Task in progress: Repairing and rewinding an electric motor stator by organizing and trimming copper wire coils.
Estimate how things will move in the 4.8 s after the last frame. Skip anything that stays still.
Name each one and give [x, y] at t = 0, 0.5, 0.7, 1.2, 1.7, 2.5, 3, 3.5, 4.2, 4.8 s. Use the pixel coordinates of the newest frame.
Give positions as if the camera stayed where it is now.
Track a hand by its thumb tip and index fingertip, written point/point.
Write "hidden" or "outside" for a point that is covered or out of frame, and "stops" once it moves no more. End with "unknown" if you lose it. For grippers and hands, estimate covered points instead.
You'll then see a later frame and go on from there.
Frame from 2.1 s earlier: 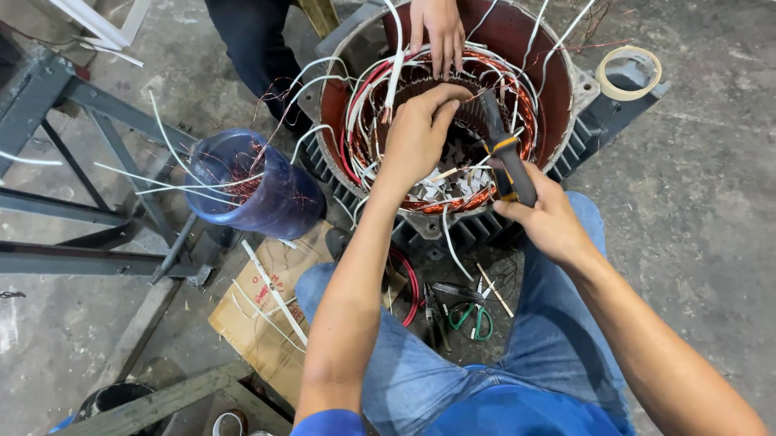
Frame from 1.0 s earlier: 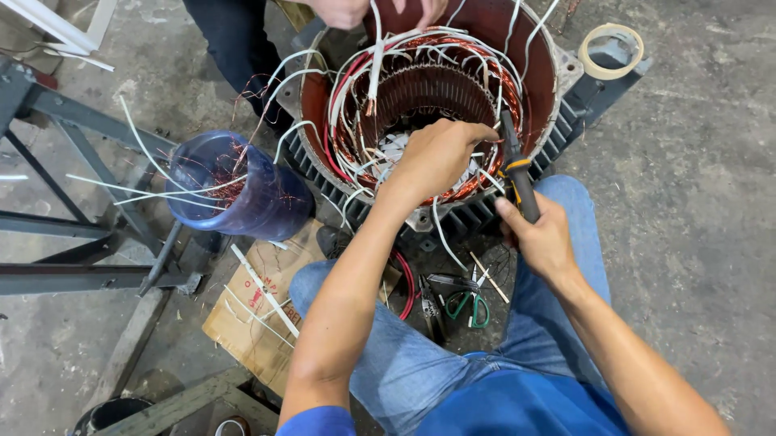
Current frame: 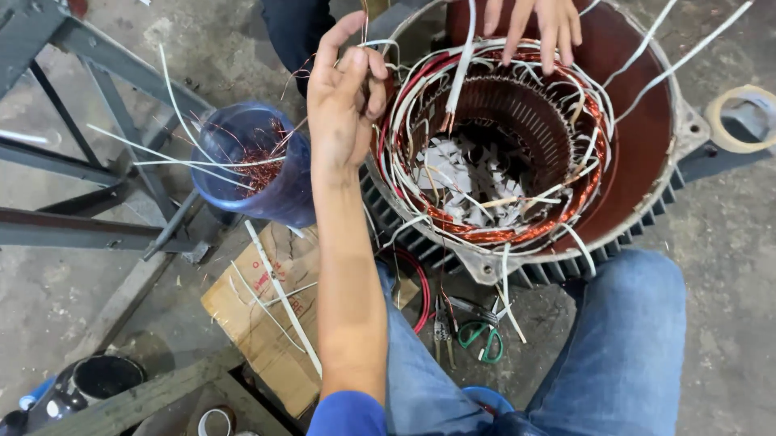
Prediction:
copper winding lead with thin white sleeve: [366, 36] [362, 18] [361, 38] [389, 78] [347, 111] [361, 125] [369, 128] [370, 131] [360, 116] [358, 117]
left hand: [358, 50]/[356, 15] [358, 29]/outside [354, 39]/[346, 17] [381, 83]/[383, 64] [357, 123]/[362, 126] [363, 130]/[367, 135] [366, 130]/[371, 135] [368, 132]/[373, 137] [364, 131]/[372, 128] [370, 131]/[373, 130]

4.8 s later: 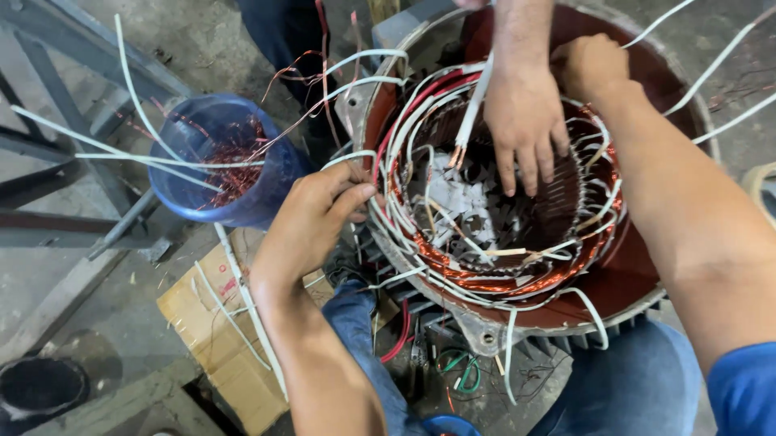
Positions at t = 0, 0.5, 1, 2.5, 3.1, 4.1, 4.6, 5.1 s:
copper winding lead with thin white sleeve: [358, 170] [365, 166] [373, 151] [377, 154] [416, 142] [419, 160] [417, 149] [422, 149]
left hand: [371, 192]/[375, 187] [375, 182]/[379, 181] [381, 162]/[387, 163] [380, 151]/[390, 150] [408, 129]/[425, 125] [417, 153]/[423, 157] [415, 150]/[407, 141] [414, 159]/[426, 151]
right hand: [562, 72]/[555, 63] [607, 41]/[612, 12] [430, 224]/[429, 148] [489, 187]/[487, 190] [443, 144]/[438, 145] [432, 155]/[430, 152] [434, 147]/[432, 144] [429, 149]/[437, 145]

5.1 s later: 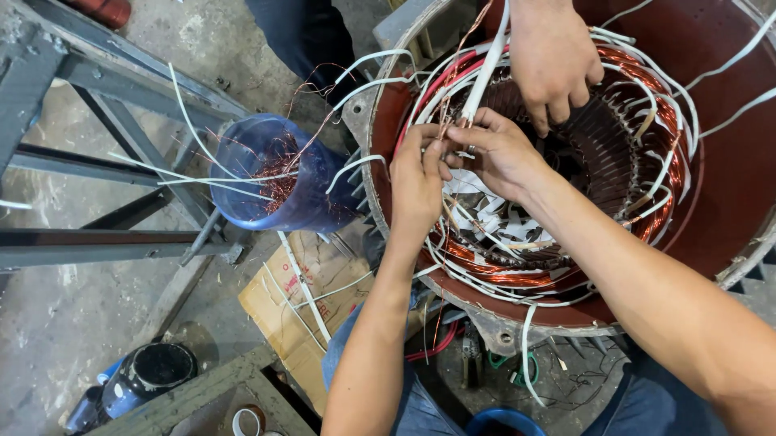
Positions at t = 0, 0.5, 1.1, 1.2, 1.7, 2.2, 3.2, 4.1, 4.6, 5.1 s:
left hand: [434, 142]/[446, 132] [440, 145]/[434, 132] [442, 150]/[440, 140] [445, 149]/[443, 148] [437, 136]/[442, 136] [436, 136]/[438, 135] [431, 139]/[441, 133] [429, 144]/[434, 132] [434, 146]/[442, 139] [441, 145]/[448, 137]
right hand: [450, 130]/[459, 124] [454, 123]/[464, 118] [452, 122]/[463, 114] [449, 124]/[461, 117] [466, 115]/[464, 122] [457, 122]/[457, 128] [452, 125]/[448, 125] [464, 123]/[456, 110] [450, 121]/[438, 111] [469, 112]/[462, 117]

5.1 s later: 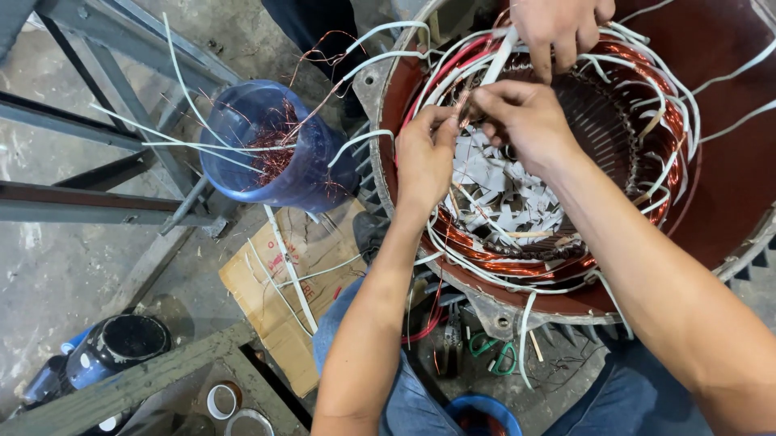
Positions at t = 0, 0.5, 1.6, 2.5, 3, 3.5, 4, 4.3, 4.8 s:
thick white sleeved cable with copper tip: [500, 58] [493, 60] [485, 58] stops
copper winding lead with thin white sleeve: [461, 109] [464, 118] [456, 117] [456, 117] [455, 121] stops
left hand: [449, 125]/[456, 117] [453, 122]/[461, 115] [454, 122]/[459, 114] [453, 121]/[457, 114] [451, 125]/[456, 113] [449, 128]/[455, 111] [445, 125]/[451, 111] [447, 125]/[453, 114] [457, 109]/[462, 120]
right hand: [480, 91]/[472, 96] [478, 107]/[471, 106] [462, 96]/[454, 100] [462, 90]/[451, 96] [462, 89]/[447, 97] [462, 88]/[446, 95] [474, 91]/[443, 93] [465, 95]/[449, 95] [459, 101]/[447, 105]

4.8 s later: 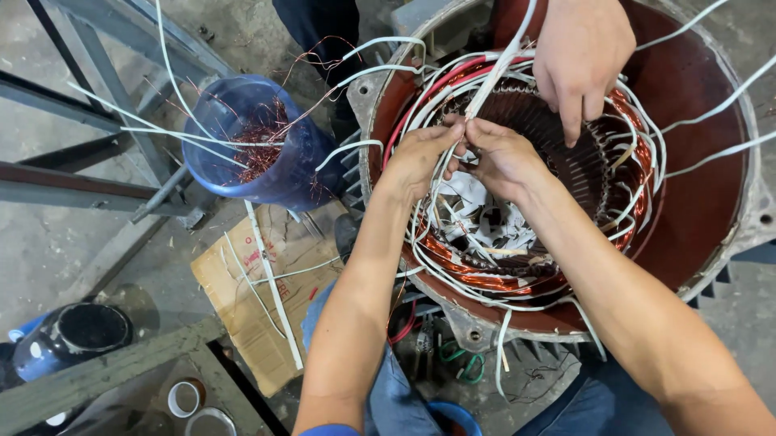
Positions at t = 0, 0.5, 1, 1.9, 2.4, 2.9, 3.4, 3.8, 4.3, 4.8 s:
thick white sleeved cable with copper tip: [493, 78] [491, 74] [486, 71] [516, 36] [490, 83] [490, 82] [487, 82] [484, 87] stops
copper winding lead with thin white sleeve: [457, 139] [458, 136] [458, 122] [457, 130] [456, 133] [456, 135] [452, 134] [453, 135] [453, 134] [445, 135]
left hand: [460, 125]/[463, 136] [465, 124]/[471, 138] [456, 122]/[467, 137] [453, 132]/[461, 147] [452, 130]/[462, 146] [452, 131]/[461, 148] [446, 129]/[454, 149] [446, 129]/[454, 148] [444, 131]/[453, 153] [439, 129]/[447, 149]
right hand: [464, 118]/[451, 120] [461, 114]/[448, 115] [464, 114]/[456, 108] [477, 114]/[497, 108] [482, 129]/[479, 141] [476, 146]/[472, 150] [471, 140]/[470, 142] [463, 148]/[466, 148] [462, 152]/[467, 151] [454, 145]/[452, 137]

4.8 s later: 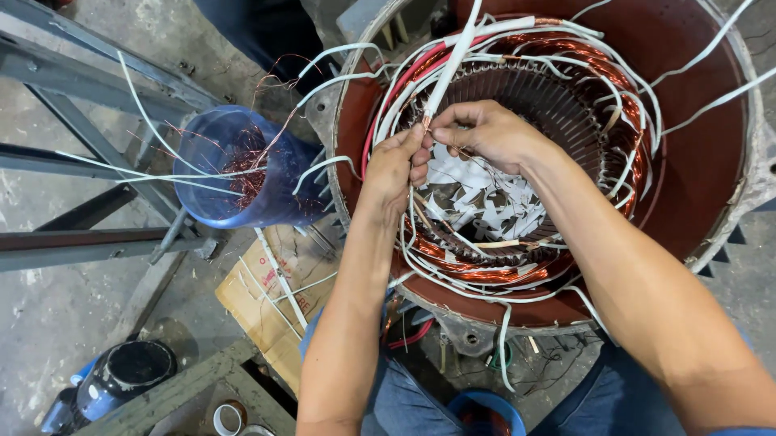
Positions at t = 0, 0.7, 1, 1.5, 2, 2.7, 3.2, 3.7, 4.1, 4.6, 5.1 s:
thick white sleeved cable with copper tip: [450, 70] [455, 78] [456, 69] [472, 34] [504, 47] [480, 30] [472, 74] [466, 81] [452, 87] [452, 87] [461, 86]
copper winding lead with thin white sleeve: [423, 128] [433, 133] [439, 125] [454, 125] [493, 138] [450, 133] [449, 137] [439, 142] [423, 140] [430, 137] [437, 139]
left hand: [417, 123]/[429, 142] [427, 122]/[439, 140] [436, 122]/[451, 131] [460, 136]/[473, 126] [492, 143]/[501, 154] [456, 141]/[471, 136] [443, 132]/[457, 145] [431, 133]/[445, 151] [422, 130]/[430, 152] [424, 132]/[442, 145] [438, 134]/[445, 145]
right hand: [434, 137]/[431, 129] [416, 127]/[412, 128] [455, 118]/[449, 99] [426, 134]/[430, 128] [467, 133]/[481, 133] [393, 109]/[393, 126] [485, 123]/[468, 134] [492, 112]/[481, 123] [467, 157]/[460, 177] [470, 149]/[473, 169] [475, 167]/[484, 174]

